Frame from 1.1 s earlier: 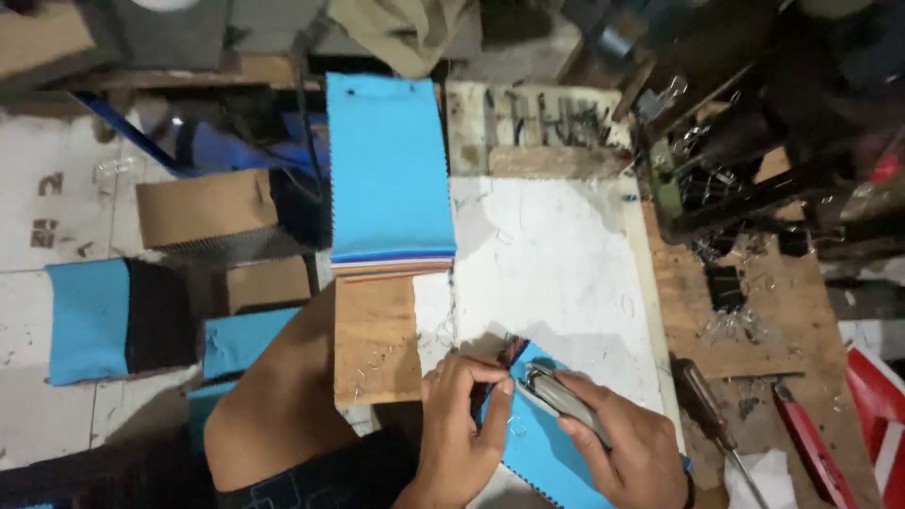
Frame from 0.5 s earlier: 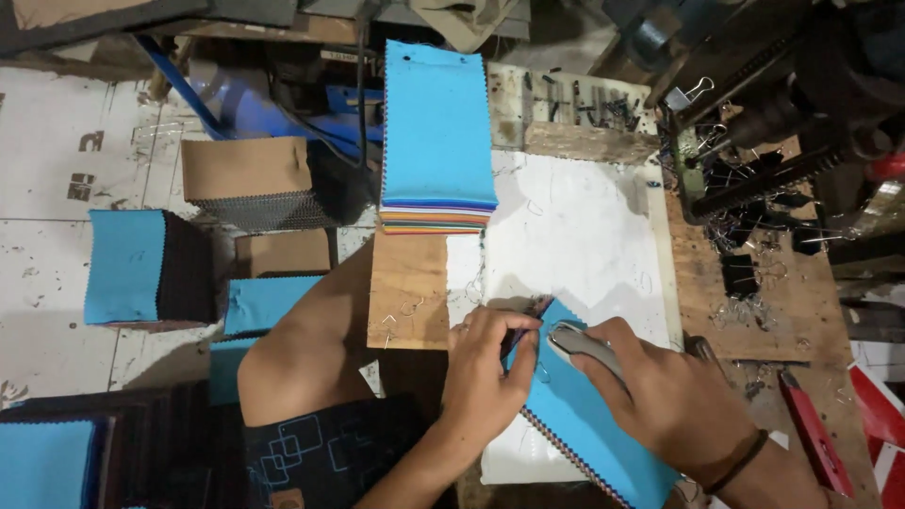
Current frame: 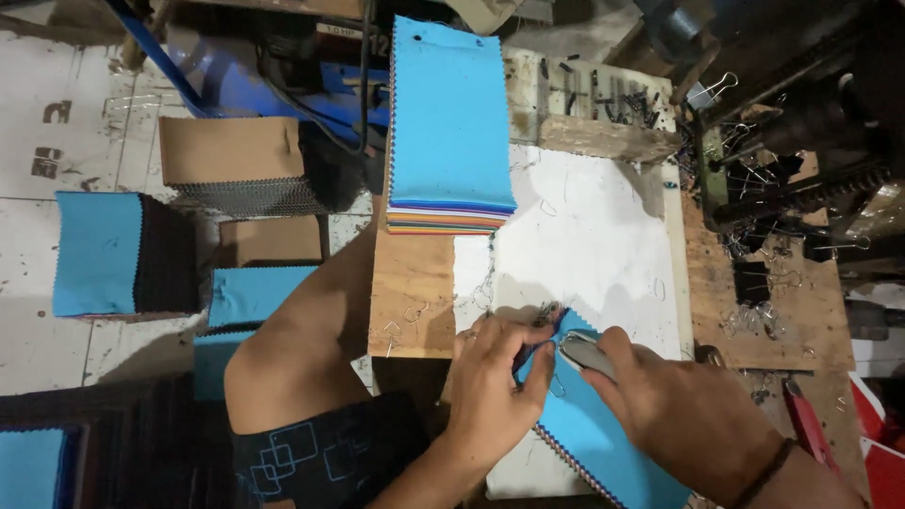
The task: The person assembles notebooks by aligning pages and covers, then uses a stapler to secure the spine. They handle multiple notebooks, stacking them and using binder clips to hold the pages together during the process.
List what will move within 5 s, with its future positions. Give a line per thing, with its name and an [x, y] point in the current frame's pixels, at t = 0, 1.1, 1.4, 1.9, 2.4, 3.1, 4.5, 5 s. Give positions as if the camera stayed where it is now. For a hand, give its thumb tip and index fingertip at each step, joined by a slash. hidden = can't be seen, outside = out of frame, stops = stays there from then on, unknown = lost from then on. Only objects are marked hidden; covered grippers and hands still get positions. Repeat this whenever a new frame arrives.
grey plier stapler: [597, 361] [594, 364] [594, 368] [604, 378] [621, 386] [611, 381] [627, 401] [605, 396]
blue-topped fabric swatch booklet: [605, 431] [589, 412] [597, 416] [606, 429] [612, 428] [608, 427] [626, 442] [617, 439]
right hand: [585, 389]/[608, 351] [586, 391]/[593, 344] [589, 389]/[584, 343] [602, 387]/[592, 343] [613, 367]/[593, 345] [610, 363]/[589, 339] [623, 374]/[608, 353] [610, 352]/[600, 365]

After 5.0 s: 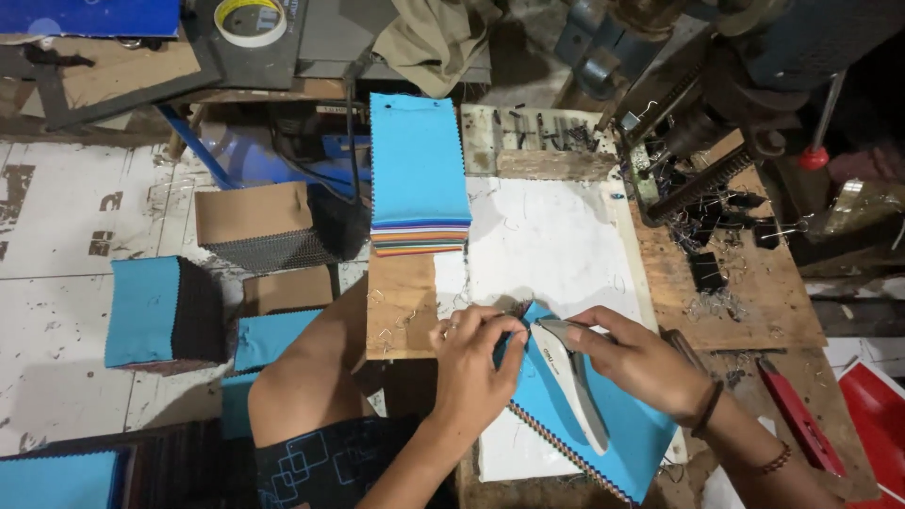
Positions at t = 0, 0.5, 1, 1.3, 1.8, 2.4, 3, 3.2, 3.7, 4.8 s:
grey plier stapler: [571, 368] [558, 361] [554, 348] [650, 339] [772, 367] [802, 361] stops
blue-topped fabric swatch booklet: [587, 404] [581, 404] [579, 375] [588, 392] [601, 396] [599, 395] [599, 395] [602, 378] [626, 338] [606, 349]
left hand: [522, 336]/[523, 333] [519, 339]/[520, 339] [505, 330]/[511, 325] [514, 344]/[520, 329] [515, 346]/[515, 337] [472, 329]/[477, 299] [515, 439]/[477, 403] [565, 405]/[492, 361] [601, 347]/[550, 297] [541, 435]/[527, 378]
right hand: [569, 328]/[568, 345] [555, 353]/[555, 324] [557, 370]/[568, 335] [683, 329]/[678, 313] [765, 342]/[773, 329] [521, 265]/[500, 236] [662, 337]/[643, 315] [633, 369]/[615, 341] [641, 379]/[642, 339] [610, 269]/[594, 266]

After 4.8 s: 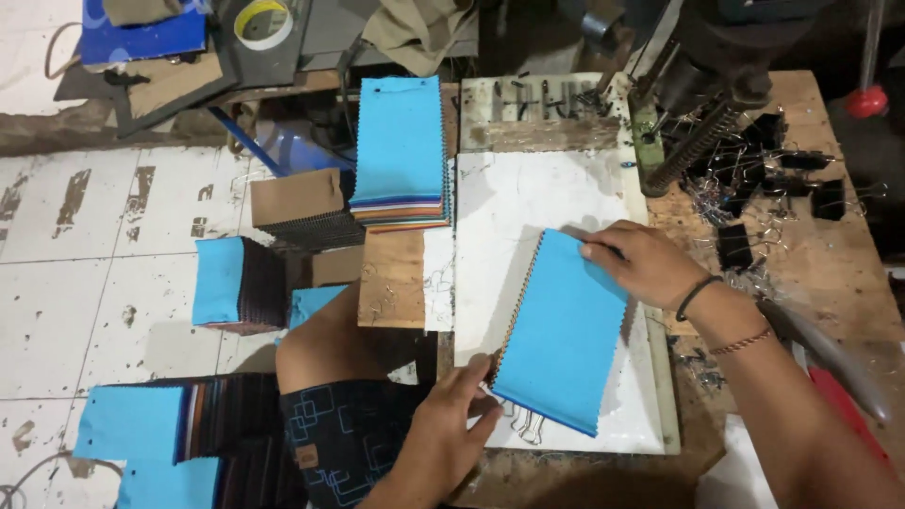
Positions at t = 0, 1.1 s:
blue-topped fabric swatch booklet: [563, 332] [566, 379]
left hand: [497, 413]/[490, 357] [503, 410]/[482, 407]
right hand: [585, 249]/[581, 246] [589, 292]/[591, 303]

